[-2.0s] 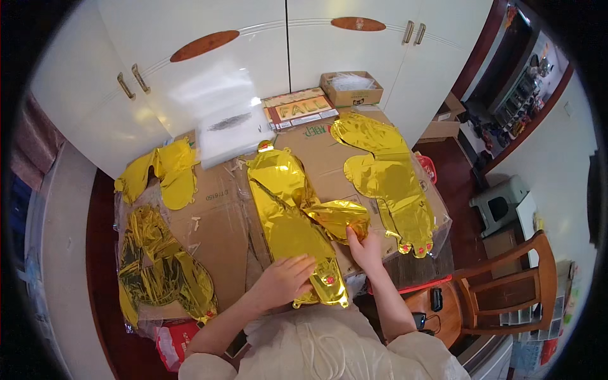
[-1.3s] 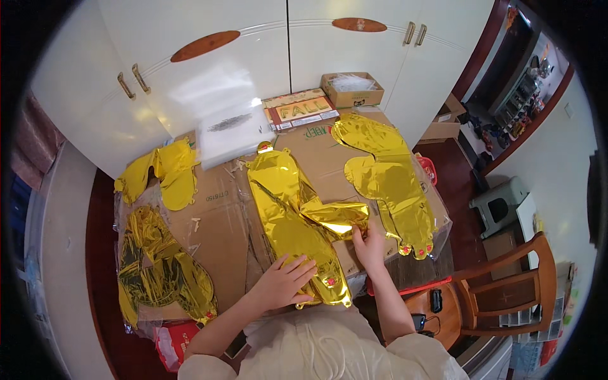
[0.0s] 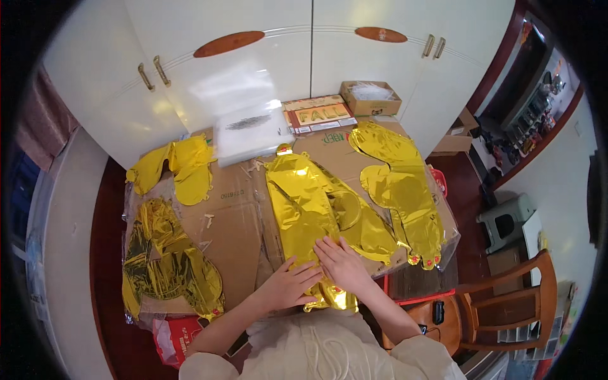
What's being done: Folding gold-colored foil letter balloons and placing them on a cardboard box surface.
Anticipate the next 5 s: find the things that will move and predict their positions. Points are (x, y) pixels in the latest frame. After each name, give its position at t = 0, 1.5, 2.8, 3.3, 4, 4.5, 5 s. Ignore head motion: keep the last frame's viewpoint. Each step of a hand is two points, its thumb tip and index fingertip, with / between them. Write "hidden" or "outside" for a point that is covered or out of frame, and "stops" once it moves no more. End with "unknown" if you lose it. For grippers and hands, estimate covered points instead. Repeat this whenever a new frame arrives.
left hand: (316, 300)/(320, 275) (269, 195)/(265, 177) (291, 209)/(266, 186) (306, 220)/(285, 191) (293, 206)/(267, 184) (291, 205)/(271, 182) (287, 205)/(265, 180)

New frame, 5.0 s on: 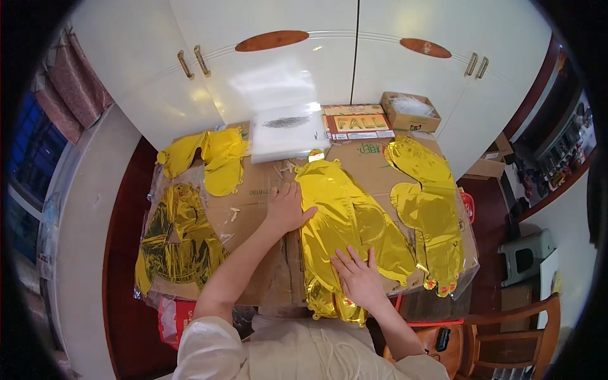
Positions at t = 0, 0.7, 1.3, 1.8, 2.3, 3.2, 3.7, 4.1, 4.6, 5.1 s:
left hand: (314, 210)/(295, 182) (310, 219)/(300, 196) (310, 203)/(297, 182) (315, 225)/(311, 199) (310, 274)/(310, 241) (332, 294)/(347, 269) (328, 291)/(337, 269) (330, 250)/(327, 228) (327, 246)/(329, 216) (330, 246)/(333, 218)

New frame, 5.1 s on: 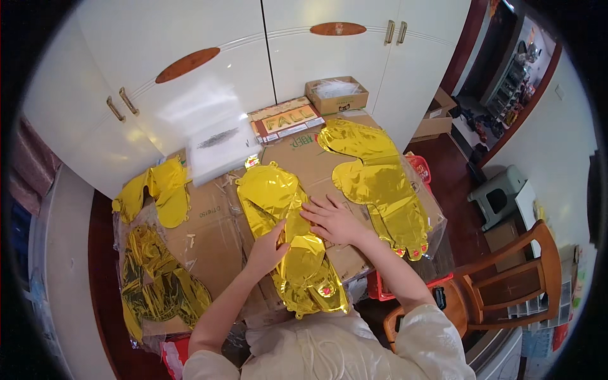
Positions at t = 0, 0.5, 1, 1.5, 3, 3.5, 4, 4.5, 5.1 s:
left hand: (288, 245)/(283, 217) (288, 250)/(287, 221) (287, 253)/(290, 224) (288, 255)/(291, 225) (289, 240)/(294, 218) (289, 233)/(293, 216) (298, 207)/(300, 195) (294, 189)/(291, 175) (295, 184)/(287, 168)
right hand: (313, 230)/(303, 211) (313, 235)/(306, 208) (313, 242)/(306, 207) (319, 252)/(310, 203) (321, 255)/(304, 208) (323, 257)/(301, 217) (322, 257)/(300, 218) (323, 251)/(300, 214) (310, 266)/(309, 245)

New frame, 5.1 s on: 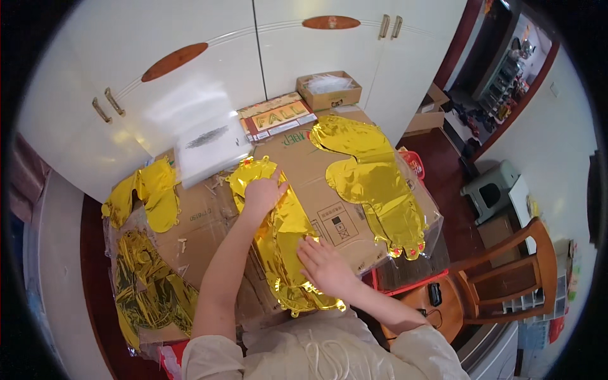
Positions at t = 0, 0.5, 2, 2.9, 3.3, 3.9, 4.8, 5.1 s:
left hand: (287, 184)/(278, 167) (290, 186)/(276, 166) (309, 256)/(315, 237) (297, 237)/(298, 214) (304, 231)/(304, 212) (283, 203)/(273, 196) (295, 220)/(298, 206) (294, 211)/(292, 196)
right hand: (305, 268)/(303, 247) (300, 274)/(299, 254) (302, 272)/(302, 259) (309, 254)/(307, 239) stops

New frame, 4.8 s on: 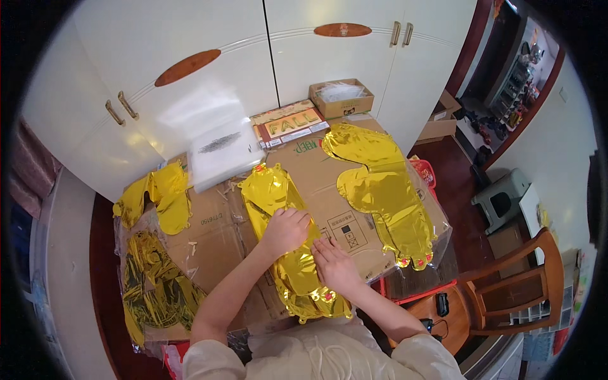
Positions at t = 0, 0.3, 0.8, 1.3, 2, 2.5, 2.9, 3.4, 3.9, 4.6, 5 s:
left hand: (306, 228)/(309, 214) (305, 219)/(304, 203) (297, 201)/(295, 190) (291, 190)/(289, 176) (307, 212)/(286, 170) (308, 214)/(287, 170) (310, 211)/(288, 170) (309, 203)/(287, 168) (309, 206)/(287, 169) (304, 201)/(284, 168) (289, 311)/(293, 276)
right hand: (320, 263)/(316, 247) (320, 263)/(316, 247) (320, 262)/(316, 248) (320, 263)/(316, 247) (322, 271)/(318, 256) (302, 197)/(299, 186) (309, 209)/(310, 180) (317, 227)/(322, 191) (328, 245)/(328, 205) (330, 252)/(327, 214) (337, 272)/(323, 264)

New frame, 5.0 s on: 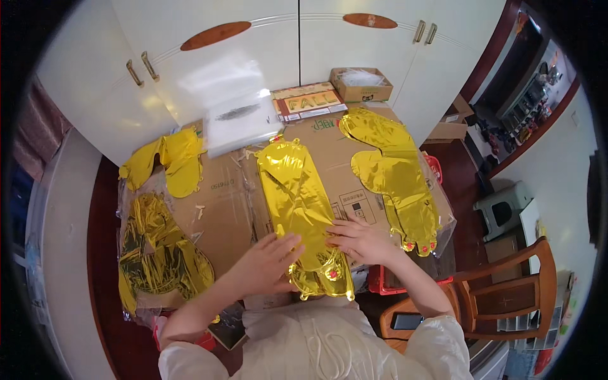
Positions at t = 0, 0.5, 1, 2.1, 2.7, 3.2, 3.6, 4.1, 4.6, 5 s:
gold foil letter balloon bundle: (300, 211) (301, 214) (301, 229) (297, 220) stops
left hand: (294, 282)/(302, 245) (283, 298)/(294, 256) (284, 288)/(292, 272) (283, 251)/(279, 250) (282, 249)/(280, 256) (283, 248)/(281, 251) (285, 256)/(269, 236) (283, 254)/(266, 237) (328, 286)/(313, 259) (333, 294)/(315, 258)
right hand: (344, 248)/(331, 238) (352, 278)/(333, 244) (347, 270)/(330, 262) (326, 235)/(329, 229) (333, 241)/(341, 221) (335, 245)/(340, 234) (335, 244)/(341, 238) (335, 242)/(338, 240) stops

